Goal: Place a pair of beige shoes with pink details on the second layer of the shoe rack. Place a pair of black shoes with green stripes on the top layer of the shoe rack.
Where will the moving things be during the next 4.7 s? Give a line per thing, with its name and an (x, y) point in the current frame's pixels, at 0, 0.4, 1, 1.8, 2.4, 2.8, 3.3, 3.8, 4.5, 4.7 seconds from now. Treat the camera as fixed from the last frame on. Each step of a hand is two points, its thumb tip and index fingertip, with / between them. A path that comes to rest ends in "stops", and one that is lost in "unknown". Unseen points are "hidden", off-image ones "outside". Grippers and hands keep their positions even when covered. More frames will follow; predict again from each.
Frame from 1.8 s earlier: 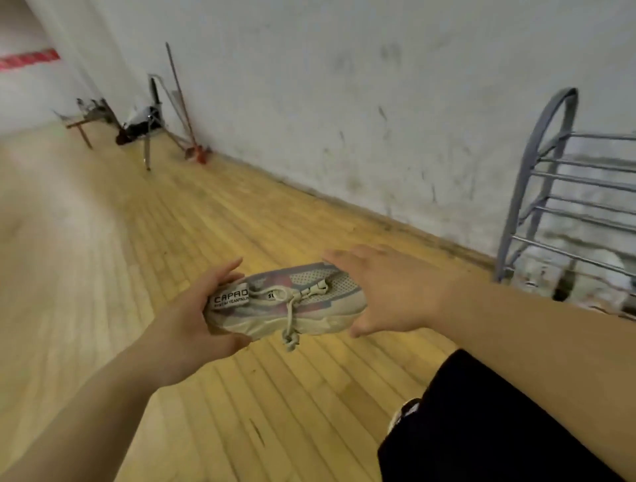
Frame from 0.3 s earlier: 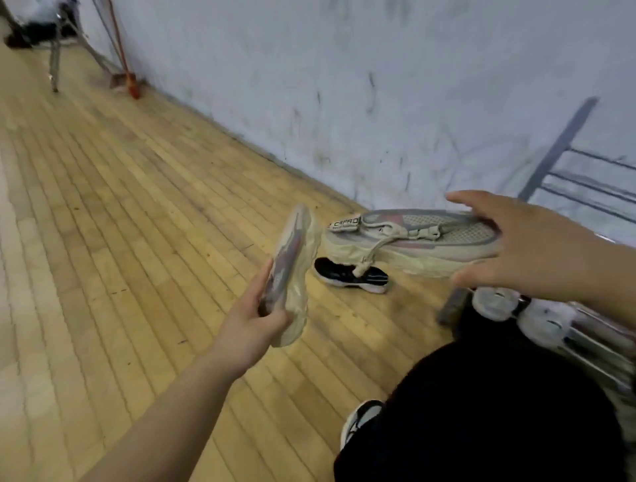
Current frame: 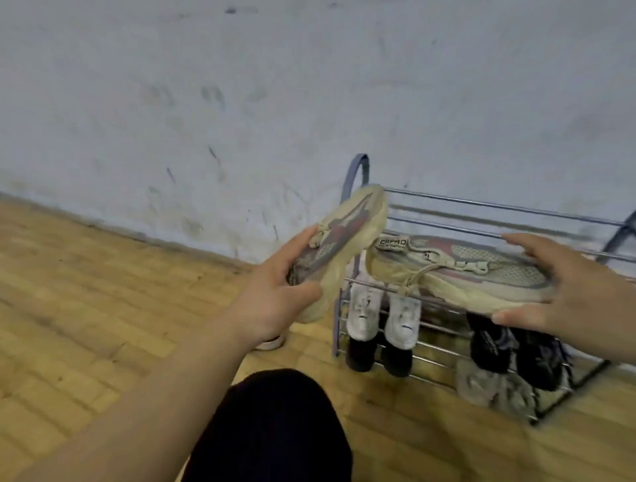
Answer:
beige shoe with pink details: (336, 248) (449, 287) (406, 274) (365, 260) stops
beige shoe with pink details: (459, 273) (516, 334) (484, 330) (476, 336) (453, 296) (416, 265) (404, 265) (405, 261) (406, 271) (406, 271)
left hand: (313, 284)/(317, 227) (406, 306)/(444, 269) (402, 294)/(398, 261) (460, 326)/(455, 271) (453, 311)/(444, 269) (438, 280)/(412, 259) (417, 293)/(413, 258) (438, 300)/(419, 272) (265, 358)/(248, 332) (273, 344)/(258, 323)
right hand: (492, 328)/(496, 235) (578, 377)/(564, 294) (543, 359)/(523, 294) (522, 360)/(502, 301) (507, 317)/(509, 271) (500, 317)/(498, 290) (503, 320)/(499, 297) (497, 326)/(493, 303) (309, 344)/(313, 328) (303, 357)/(307, 344)

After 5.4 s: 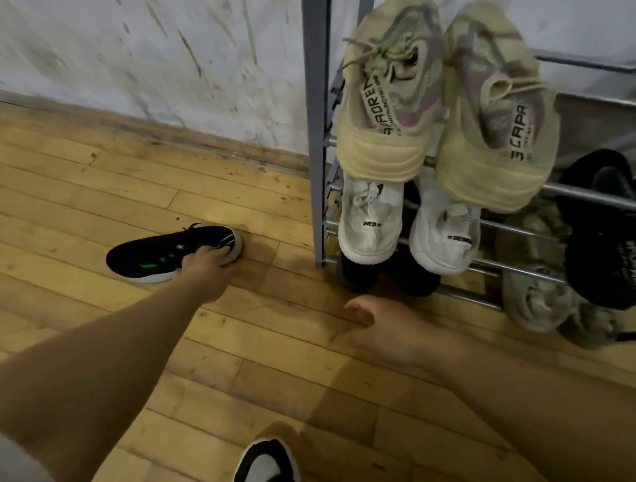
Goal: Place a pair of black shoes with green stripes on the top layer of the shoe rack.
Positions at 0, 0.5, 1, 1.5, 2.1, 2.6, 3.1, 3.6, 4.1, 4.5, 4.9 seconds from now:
black shoe with green stripes: (171, 253) (187, 256) (288, 302) hidden hidden hidden hidden hidden hidden hidden hidden
left hand: (234, 266)/(226, 250) (243, 259)/(223, 238) (298, 331)/(301, 327) outside outside outside unknown
right hand: (338, 337)/(341, 300) (424, 392)/(413, 349) (441, 385)/(427, 340) outside outside outside unknown

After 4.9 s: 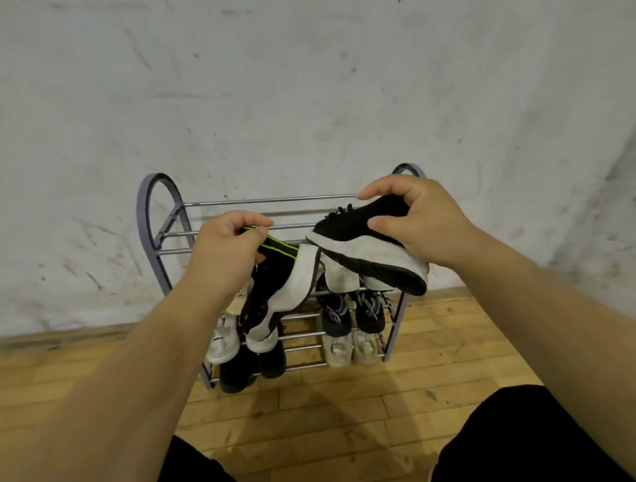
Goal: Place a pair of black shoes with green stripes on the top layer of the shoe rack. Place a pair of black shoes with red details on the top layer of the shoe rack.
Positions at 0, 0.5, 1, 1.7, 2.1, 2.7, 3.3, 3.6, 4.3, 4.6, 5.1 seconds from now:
black shoe with green stripes: (278, 283) (273, 279) (288, 272) (318, 289) (348, 247) (333, 231) (318, 219) (332, 201) (336, 209) stops
black shoe with green stripes: (368, 245) (367, 198) (362, 198) (389, 182) (389, 182) (389, 182) (389, 182) (389, 182) (382, 203) (386, 207) (372, 204)
left hand: (260, 228)/(273, 224) (265, 211)/(275, 201) (281, 215)/(289, 205) (328, 235)/(333, 228) (332, 237)/(315, 201) (347, 232)/(319, 197) (325, 236)/(309, 190) (333, 214)/(323, 175) (357, 224)/(340, 192) (364, 235)/(350, 205) (503, 385)/(504, 352)
right hand: (370, 220)/(359, 198) (379, 182)/(359, 167) (373, 209)/(368, 196) (341, 291)/(341, 227) (362, 246)/(380, 194) (380, 235)/(387, 186) (356, 251)/(363, 201) (354, 233)/(367, 196) (383, 234)/(392, 201) (409, 228)/(413, 199) (605, 414)/(617, 388)

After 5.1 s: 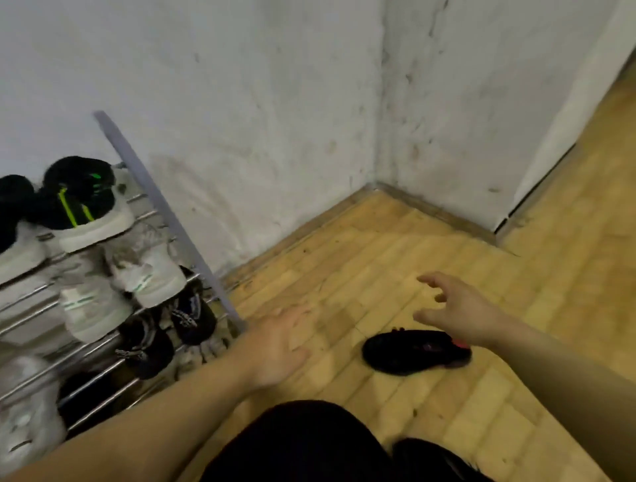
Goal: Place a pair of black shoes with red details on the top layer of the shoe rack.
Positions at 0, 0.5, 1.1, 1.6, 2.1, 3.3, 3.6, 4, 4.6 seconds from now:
black shoe with red details: (437, 462) (458, 474) (418, 361) (329, 342) (172, 371) outside outside outside outside
black shoe with red details: (415, 351) (415, 351) (415, 351) (414, 348) (290, 322) outside hidden hidden hidden
left hand: (316, 345)/(313, 301) (401, 397)/(393, 356) (379, 331)/(385, 301) (307, 327)/(308, 295) (152, 319)/(156, 272) unknown
right hand: (409, 314)/(416, 278) (435, 477)/(435, 422) (401, 352)/(403, 320) (427, 359)/(405, 324) (298, 311)/(288, 299) outside outside outside outside

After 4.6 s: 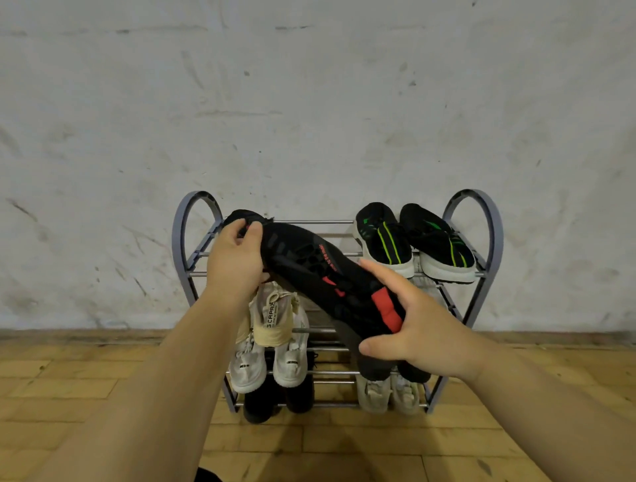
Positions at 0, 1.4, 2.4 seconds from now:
black shoe with red details: (326, 288) (301, 272) (273, 237)
left hand: (254, 220)/(247, 217) (308, 281)/(304, 246) (262, 263)/(258, 238)
right hand: (361, 350)/(357, 259) (316, 276)/(317, 254) (282, 259)/(293, 230)

